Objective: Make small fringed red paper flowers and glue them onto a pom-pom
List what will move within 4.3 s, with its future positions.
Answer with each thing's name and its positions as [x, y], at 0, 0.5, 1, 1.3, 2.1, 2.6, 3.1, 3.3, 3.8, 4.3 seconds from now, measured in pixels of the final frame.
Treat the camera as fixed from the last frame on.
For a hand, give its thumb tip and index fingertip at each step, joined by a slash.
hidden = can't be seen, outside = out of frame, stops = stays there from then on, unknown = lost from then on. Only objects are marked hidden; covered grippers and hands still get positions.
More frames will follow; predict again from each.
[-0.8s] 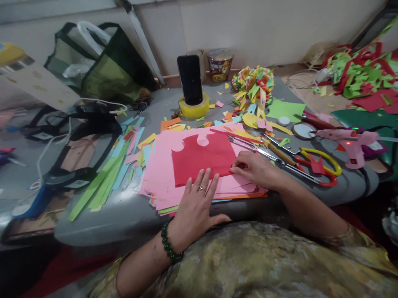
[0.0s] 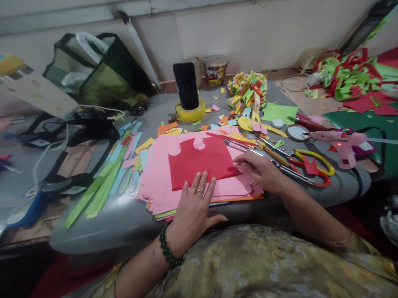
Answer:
left hand: [225, 217]/[215, 179] [223, 216]/[215, 179] [222, 214]/[215, 179] [223, 215]/[215, 179] [212, 222]/[198, 182] [204, 218]/[185, 184] [201, 215]/[185, 184] [200, 214]/[185, 184] [194, 229]/[177, 184] [198, 109]/[186, 93]
right hand: [239, 164]/[230, 166] [230, 182]/[224, 180] [256, 172]/[244, 174] [242, 180]/[228, 178] [230, 184]/[220, 182] [230, 185]/[220, 184] [230, 186]/[217, 182] [242, 181]/[229, 180] [257, 164]/[235, 167] [186, 93]/[189, 87]

